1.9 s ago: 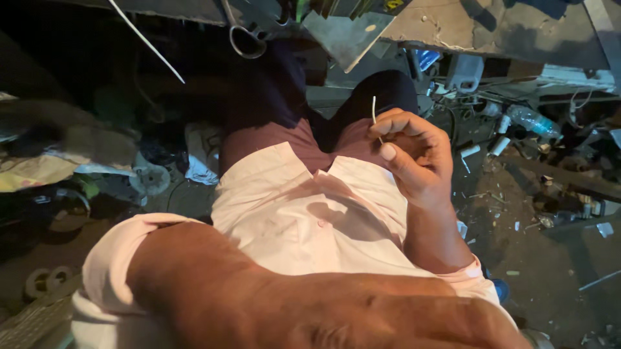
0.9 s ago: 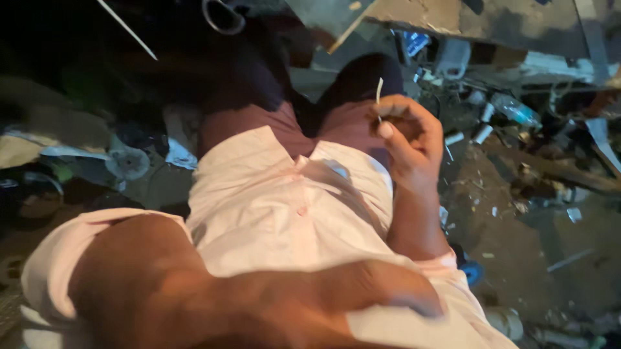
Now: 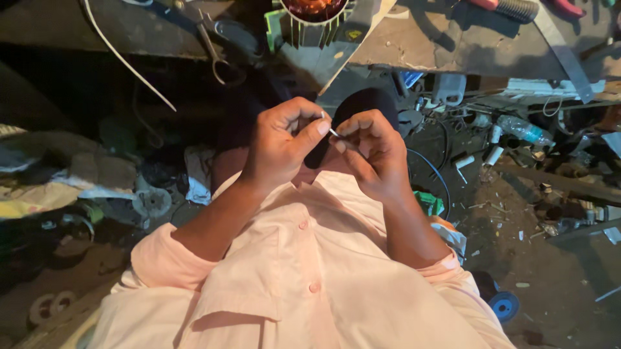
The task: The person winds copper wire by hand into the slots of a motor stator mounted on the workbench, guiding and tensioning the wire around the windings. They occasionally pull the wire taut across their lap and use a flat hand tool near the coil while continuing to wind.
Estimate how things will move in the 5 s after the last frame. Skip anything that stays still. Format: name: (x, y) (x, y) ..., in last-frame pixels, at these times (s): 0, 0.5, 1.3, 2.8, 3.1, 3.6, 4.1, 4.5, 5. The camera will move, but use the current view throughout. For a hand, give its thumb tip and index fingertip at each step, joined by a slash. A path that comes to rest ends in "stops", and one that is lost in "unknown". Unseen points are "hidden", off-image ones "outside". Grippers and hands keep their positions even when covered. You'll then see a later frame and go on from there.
short white insulating sleeve: (332, 131) (333, 119) (361, 119) (460, 52) (456, 74) (455, 79) (534, 51) (462, 60) (518, 53)
thin copper lead wire: hidden hidden hidden (396, 15) (401, 15) outside outside outside outside
left hand: (324, 124)/(323, 124) (314, 115)/(314, 112) (314, 73)/(318, 58) (386, 64)/(411, 33) (404, 62)/(424, 32) (412, 68)/(416, 51) (412, 60)/(423, 35) (419, 113)/(453, 80) (416, 27)/outside
right hand: (343, 147)/(344, 132) (347, 135)/(353, 114) (364, 132)/(365, 128) (426, 72)/(470, 37) (430, 78)/(452, 49) (426, 62)/(437, 59) (485, 52)/(490, 41) (433, 59)/(439, 43) (474, 51)/(482, 44)

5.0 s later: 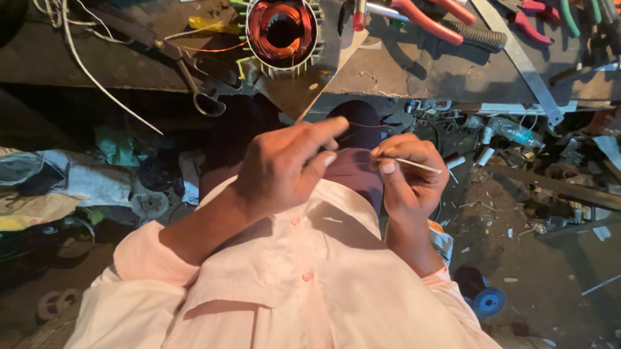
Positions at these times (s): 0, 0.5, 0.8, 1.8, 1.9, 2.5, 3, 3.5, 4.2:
short white insulating sleeve: (415, 165) (418, 184) (421, 186) (413, 202) (413, 202) (409, 209) (409, 180) (381, 180) (359, 156)
thin copper lead wire: (361, 124) hidden hidden (349, 134) (350, 132) (350, 132) (366, 151) (357, 154) (344, 134)
left hand: (329, 153)/(339, 119) (335, 140)/(319, 88) (349, 146)/(350, 126) (360, 171)/(377, 150) (358, 171)/(378, 148) (365, 174)/(376, 146) (348, 146)/(361, 124) (344, 154)/(355, 142) (334, 134)/(347, 118)
right hand: (384, 159)/(390, 154) (389, 171)/(397, 166) (392, 173)/(403, 169) (380, 181)/(395, 175) (380, 180)/(396, 175) (378, 180)/(392, 176) (374, 165)/(387, 164) (354, 159)/(368, 156) (346, 140)/(353, 135)

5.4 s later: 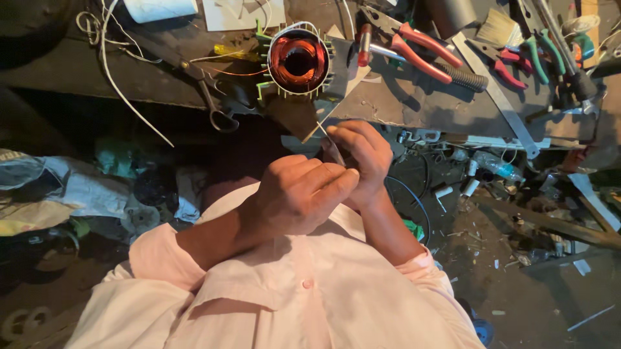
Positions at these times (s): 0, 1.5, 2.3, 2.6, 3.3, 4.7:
short white insulating sleeve: (328, 139) hidden (289, 91) stops
long white sleeving tube: (110, 80) (110, 80) (110, 80) (110, 80) (88, 49) (94, 22)
large metal scissors: (192, 71) (192, 71) (192, 71) (191, 74) (189, 82) (195, 96)
left hand: (340, 191)/(353, 173) (201, 139)/(188, 128) (108, 86)/(103, 80) (184, 57)/(172, 44) (155, 21)/(151, 22) (110, 70)/(112, 67)
right hand: (325, 147)/(333, 131) (251, 71)/(245, 61) (246, 166)/(243, 153) (192, 129)/(180, 107) (193, 114)/(196, 101) (180, 143)/(204, 122)

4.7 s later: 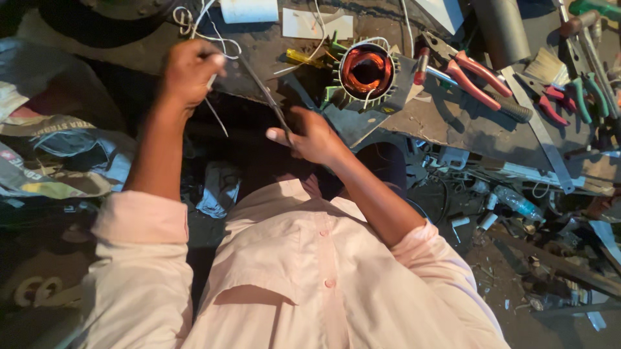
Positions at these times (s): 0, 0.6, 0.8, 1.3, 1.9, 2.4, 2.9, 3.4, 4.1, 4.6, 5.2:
short white insulating sleeve: (211, 81) (258, 133) (301, 148) (396, 176) (441, 178) (495, 133) (476, 136) (464, 149) (454, 145) (449, 128) (428, 90)
long white sleeving tube: (199, 21) (190, 45) stops
large metal scissors: (267, 95) (249, 70) stops
left hand: (221, 63)/(222, 61) (247, 122)/(242, 121) (295, 137)/(293, 133) (393, 53)/(383, 46) (429, 77)/(428, 74) (445, 108)/(448, 102) (442, 110)/(455, 99) (442, 115)/(450, 105) (439, 117)/(446, 108) (413, 86)/(423, 71) (382, 62)/(385, 49)
right hand: (271, 133)/(287, 118) (263, 151)/(261, 136) (308, 160)/(306, 154) (399, 196)/(396, 190) (436, 191)/(438, 187) (460, 128)/(472, 124) (452, 124)/(464, 122) (448, 133)/(460, 135) (442, 127)/(453, 128) (436, 113)/(446, 109) (414, 77)/(419, 72)

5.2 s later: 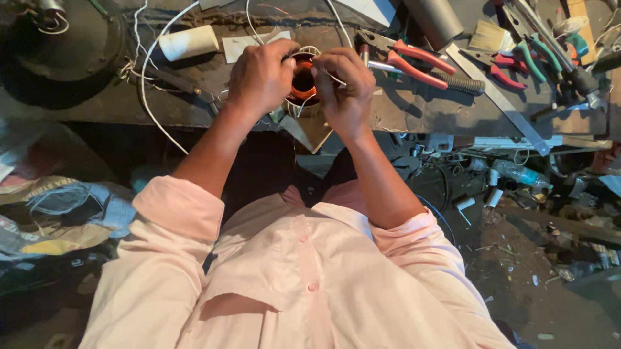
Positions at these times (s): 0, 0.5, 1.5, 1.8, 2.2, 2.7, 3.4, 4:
short white insulating sleeve: (332, 77) (334, 68) hidden hidden hidden hidden hidden (293, 52)
left hand: (293, 60)/(295, 48) (297, 59)/(295, 51) (310, 62)/(304, 54) (304, 47)/(297, 44) (297, 43)/(288, 40) (290, 36)/(288, 30) (291, 31)/(287, 26) (260, 43)/(253, 8)
right hand: (316, 67)/(317, 62) (310, 61)/(311, 56) (299, 68)/(304, 44) (295, 62)/(302, 50) (291, 58)/(295, 50) (285, 57)/(291, 49) (285, 63)/(285, 51) (300, 72)/(302, 56)

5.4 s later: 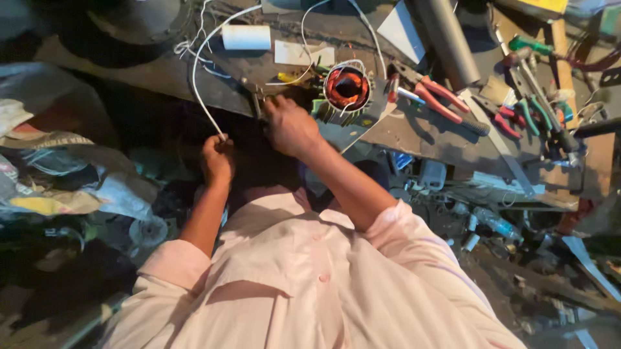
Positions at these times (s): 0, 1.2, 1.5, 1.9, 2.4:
long white sleeving tube: (194, 70) (152, 46) (179, 50) (180, 52) (185, 50)
large metal scissors: (250, 87) (206, 112) (216, 110) stops
left hand: (231, 134)/(226, 130) (155, 96)/(164, 100) (183, 103)/(187, 111) stops
right hand: (264, 129)/(264, 104) (244, 143)/(257, 151) (242, 134)/(251, 141) (243, 135)/(255, 138) (241, 139)/(254, 141)

